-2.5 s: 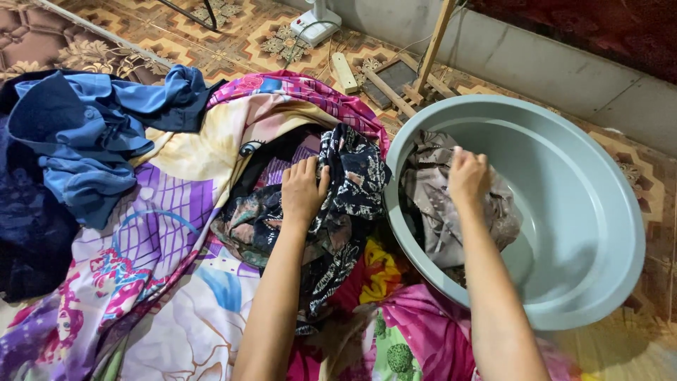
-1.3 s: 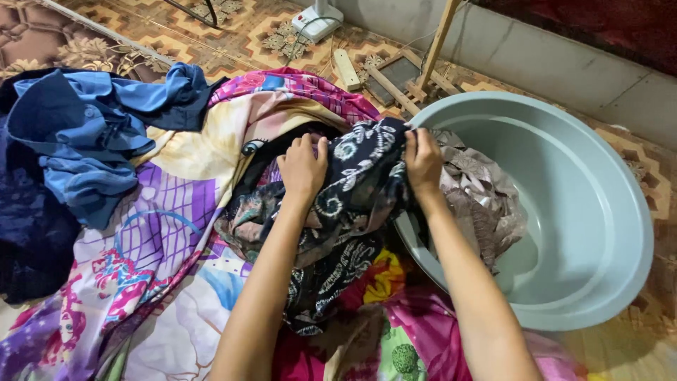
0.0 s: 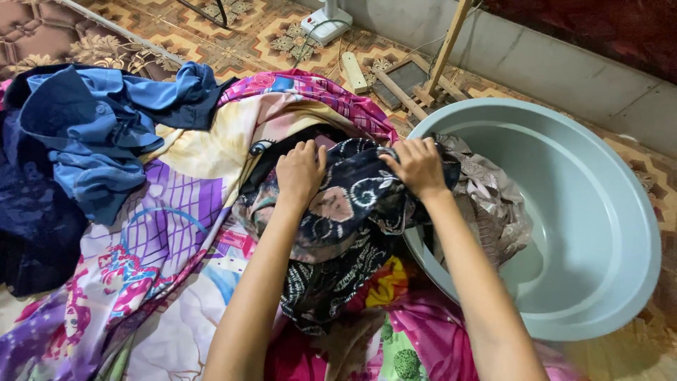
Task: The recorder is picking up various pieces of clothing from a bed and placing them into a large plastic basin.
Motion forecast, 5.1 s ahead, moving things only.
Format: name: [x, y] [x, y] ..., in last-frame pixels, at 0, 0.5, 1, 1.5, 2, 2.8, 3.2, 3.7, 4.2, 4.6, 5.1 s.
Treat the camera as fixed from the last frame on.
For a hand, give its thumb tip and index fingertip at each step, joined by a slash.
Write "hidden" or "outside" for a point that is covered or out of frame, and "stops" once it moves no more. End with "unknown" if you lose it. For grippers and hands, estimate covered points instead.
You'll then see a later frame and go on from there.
black batik-patterned garment: [349, 206] [377, 202] [366, 200] [363, 210] [372, 189] [402, 202] [398, 196] [423, 131] [433, 195] [440, 194] [445, 196]
left hand: [324, 148]/[313, 151] [311, 139]/[299, 150] [320, 147]/[309, 156] [318, 148]/[306, 159] [308, 144]/[299, 157] [318, 149]/[306, 157] [323, 155]/[311, 161] [327, 163]/[312, 156] [328, 173]/[311, 160] stops
right hand: [380, 157]/[398, 151] [466, 145]/[471, 142] [427, 128]/[415, 109] [363, 174]/[370, 153] [423, 154]/[424, 135] [444, 117]/[437, 96] [380, 184]/[387, 144] [449, 121]/[475, 98] [472, 190]/[484, 173] [419, 156]/[432, 130] [380, 186]/[382, 174]

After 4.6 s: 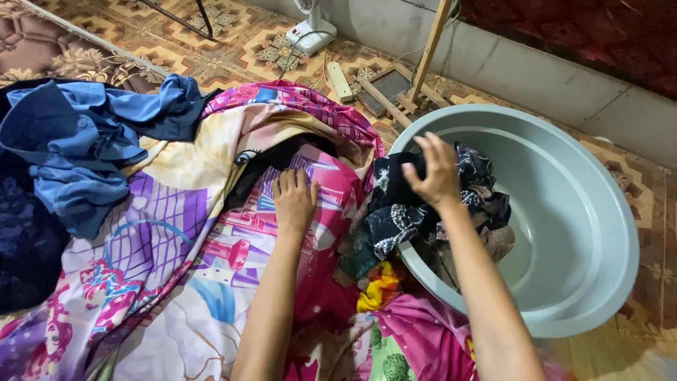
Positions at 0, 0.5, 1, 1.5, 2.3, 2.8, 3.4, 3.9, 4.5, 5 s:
black batik-patterned garment: [428, 201] [434, 202] [432, 195] [437, 202] [446, 203] [446, 205] [454, 199] [462, 203] [469, 211] [469, 211]
plain black garment: [270, 159] [270, 159] [270, 159] [270, 159] [270, 159] [270, 159] [270, 159] [270, 159] [270, 159] [257, 175]
left hand: [316, 183]/[301, 170] [317, 183]/[301, 170] [317, 183]/[302, 171] [315, 184]/[302, 173] [317, 184]/[302, 172] [316, 185]/[302, 172] [317, 185]/[303, 172] [315, 185]/[300, 171] [283, 181]/[276, 163] [248, 192]/[237, 173]
right hand: [407, 163]/[419, 138] [370, 194]/[372, 182] [437, 167]/[442, 162] [417, 170]/[424, 163] [364, 228]/[375, 210] [371, 217]/[377, 211] [444, 194]/[449, 192] [411, 177]/[425, 168] [307, 171]/[312, 157] [290, 176]/[297, 164]

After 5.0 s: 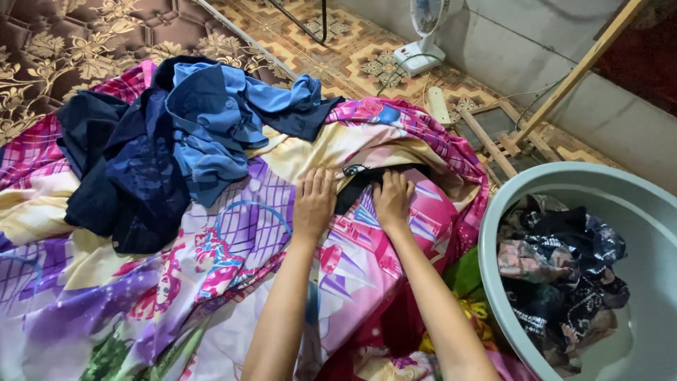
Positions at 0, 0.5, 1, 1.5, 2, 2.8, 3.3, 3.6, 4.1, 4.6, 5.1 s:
plain black garment: [365, 180] [374, 184] [387, 189] [425, 194] [455, 201] [459, 208] [453, 197] [467, 199] [471, 205] [485, 191] [489, 193]
left hand: [334, 190]/[330, 170] [335, 186]/[325, 163] [337, 178]/[327, 159] [369, 189]/[364, 164] [380, 196]/[389, 167] [380, 201]/[389, 170] [393, 200]/[384, 170] [387, 197]/[380, 175] [384, 198]/[381, 179] [385, 199]/[382, 180] [397, 193]/[391, 173]
right hand: [375, 183]/[384, 173] [375, 201]/[388, 199] [420, 190]/[434, 191] [475, 196]/[490, 201] [520, 199]/[526, 196] [422, 198]/[434, 183] [482, 213]/[498, 209] [486, 192]/[499, 167] [434, 202]/[453, 182] [496, 211]/[515, 200] [491, 213]/[512, 196]

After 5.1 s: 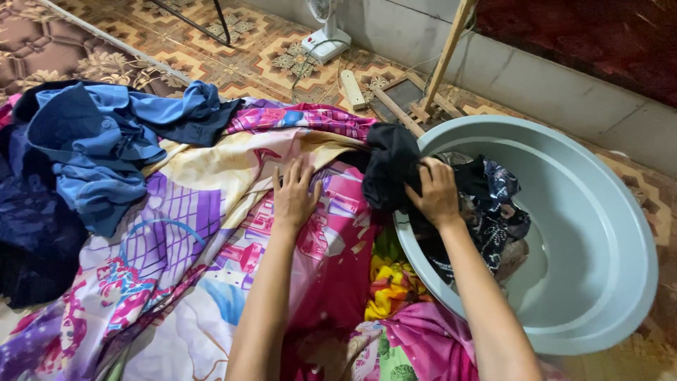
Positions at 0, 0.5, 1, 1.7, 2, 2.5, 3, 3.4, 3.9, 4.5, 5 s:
plain black garment: [394, 166] [410, 174] [429, 179] [436, 185] [480, 200] [482, 202] [489, 206] [512, 212] [513, 216] stops
left hand: [319, 183]/[310, 166] [357, 198]/[348, 172] [357, 194]/[349, 172] [362, 194]/[355, 172] [362, 197]/[357, 174] [362, 199]/[356, 176] [362, 199]/[356, 176] [361, 200]/[356, 177] [361, 201]/[355, 178] [326, 181]/[314, 158] [234, 186]/[219, 166]
right hand: [407, 184]/[420, 165] [446, 193]/[436, 181] [466, 188]/[468, 172] [440, 197]/[434, 188] [485, 206]/[485, 203] [434, 185]/[442, 167] [449, 214]/[447, 213] [455, 189]/[459, 178] [431, 229]/[431, 214] [384, 161]/[388, 155] [279, 177]/[283, 151]

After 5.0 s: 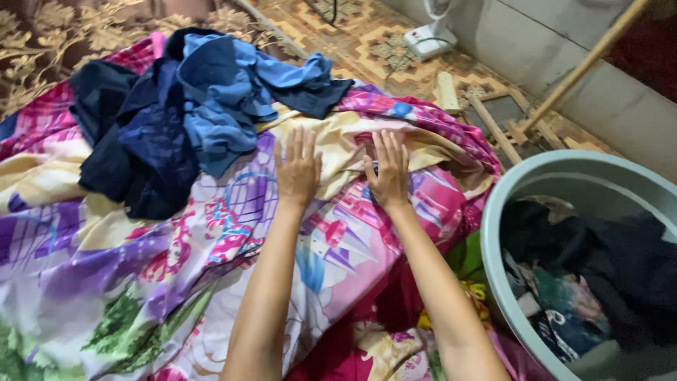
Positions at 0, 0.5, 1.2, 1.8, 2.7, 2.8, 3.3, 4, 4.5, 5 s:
light blue shirt: [233, 93] [225, 91] [260, 99] [296, 107] [338, 120] [348, 120] [364, 127] [378, 131] [483, 165] [480, 164]
left hand: [320, 156]/[311, 132] [241, 144]/[207, 127] [332, 132]/[321, 134] [401, 151]/[392, 144] [341, 133]/[316, 109] [351, 131]/[328, 106] [378, 160]/[360, 136] [389, 156]/[385, 134] [427, 156]/[411, 119] [403, 167]/[393, 136]
right hand: [365, 157]/[376, 132] [352, 166]/[362, 145] [427, 159]/[433, 147] [452, 147]/[454, 140] [408, 158]/[417, 138] [434, 164]/[444, 141] [432, 182]/[463, 134] [442, 173]/[456, 156] [568, 203]/[597, 196] [489, 163]/[538, 129]

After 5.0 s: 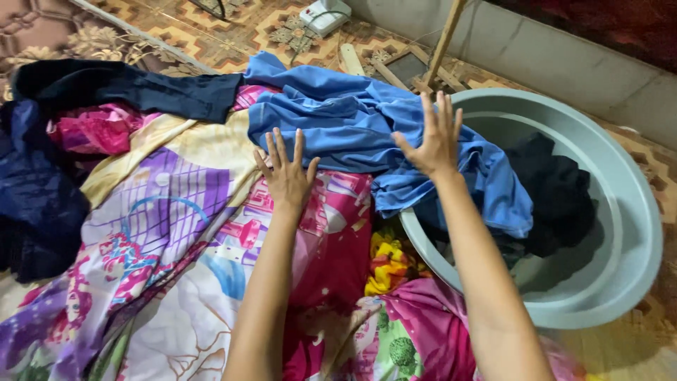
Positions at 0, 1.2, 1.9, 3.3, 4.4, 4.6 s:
light blue shirt: [386, 138] [467, 166] [454, 161] [454, 198] [462, 202] [464, 209]
left hand: [317, 158]/[297, 130] [312, 166]/[288, 139] [351, 162]/[333, 136] [353, 174]/[336, 149] stops
right hand: [393, 135]/[427, 92] [537, 167]/[540, 166] [458, 141]/[475, 114] [424, 199]/[424, 190] [409, 154]/[415, 148] [415, 170]/[418, 171]

